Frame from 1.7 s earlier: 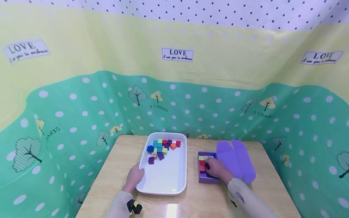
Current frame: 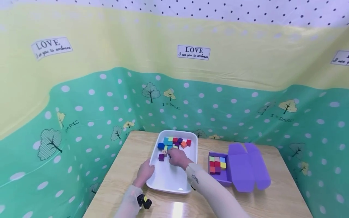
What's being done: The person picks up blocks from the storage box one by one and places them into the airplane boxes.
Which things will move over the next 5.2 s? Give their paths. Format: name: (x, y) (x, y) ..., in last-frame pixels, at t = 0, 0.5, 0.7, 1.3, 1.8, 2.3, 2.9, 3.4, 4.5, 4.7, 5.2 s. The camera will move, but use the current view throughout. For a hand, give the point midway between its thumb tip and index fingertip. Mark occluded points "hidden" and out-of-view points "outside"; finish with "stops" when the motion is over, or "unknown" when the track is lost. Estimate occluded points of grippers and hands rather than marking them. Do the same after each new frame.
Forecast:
dark violet cube: (169, 155) (169, 155) (170, 155) (177, 156) (195, 155) (217, 157) (224, 162) (225, 167) (224, 168) (224, 168) hidden
right hand: (166, 159) (166, 159) (167, 158) (173, 159) (193, 157) (214, 158) (222, 166) (223, 170) (222, 172) (221, 172) (215, 172)

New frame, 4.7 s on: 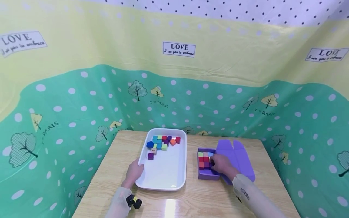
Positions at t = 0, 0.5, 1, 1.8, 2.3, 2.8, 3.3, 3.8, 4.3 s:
right hand: (210, 167) (204, 168) (203, 168) (195, 160) (167, 161) (149, 166) stops

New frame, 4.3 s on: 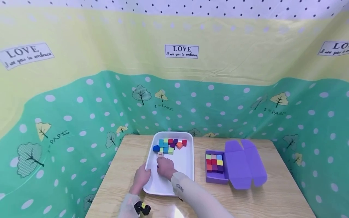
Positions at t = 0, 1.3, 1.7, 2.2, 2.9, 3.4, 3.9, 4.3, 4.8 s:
purple cube: (158, 167) (207, 161) (210, 164) (211, 168) (210, 170) (210, 169) (209, 169) (209, 170) hidden
right hand: (154, 169) (204, 163) (208, 166) (208, 169) (208, 173) (207, 173) (207, 173) (206, 173) (198, 165)

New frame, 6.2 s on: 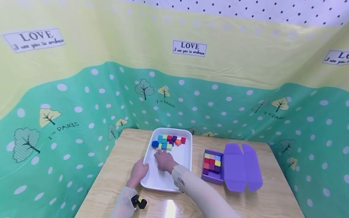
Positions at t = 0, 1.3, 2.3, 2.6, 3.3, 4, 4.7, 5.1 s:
natural wood cube: (158, 152) (165, 160) (174, 169) (174, 169) (170, 170) (182, 160) (213, 165) (215, 170)
right hand: (153, 162) (162, 161) (185, 166) (179, 168) (167, 173) (178, 161) (208, 167) (211, 172)

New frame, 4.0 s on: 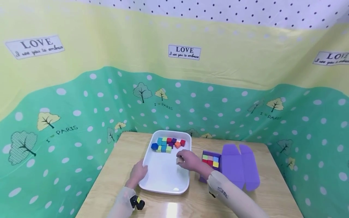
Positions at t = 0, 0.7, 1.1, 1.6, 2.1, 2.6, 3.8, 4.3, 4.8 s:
natural wood cube: (179, 160) (209, 165) (212, 170) (210, 171) (210, 172) (210, 173) hidden hidden hidden
right hand: (175, 162) (206, 167) (208, 172) (208, 174) (207, 175) (207, 175) (199, 182) (198, 177) (170, 157)

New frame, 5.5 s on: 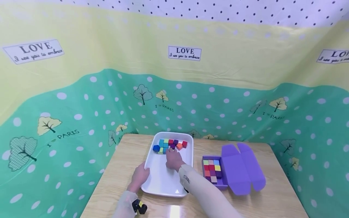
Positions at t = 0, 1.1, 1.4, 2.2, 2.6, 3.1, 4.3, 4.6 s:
light green cube: (168, 151) (174, 156) (185, 156) (212, 164) (217, 171) (220, 177) stops
right hand: (165, 158) (169, 158) (181, 158) (209, 167) (216, 174) (219, 178) stops

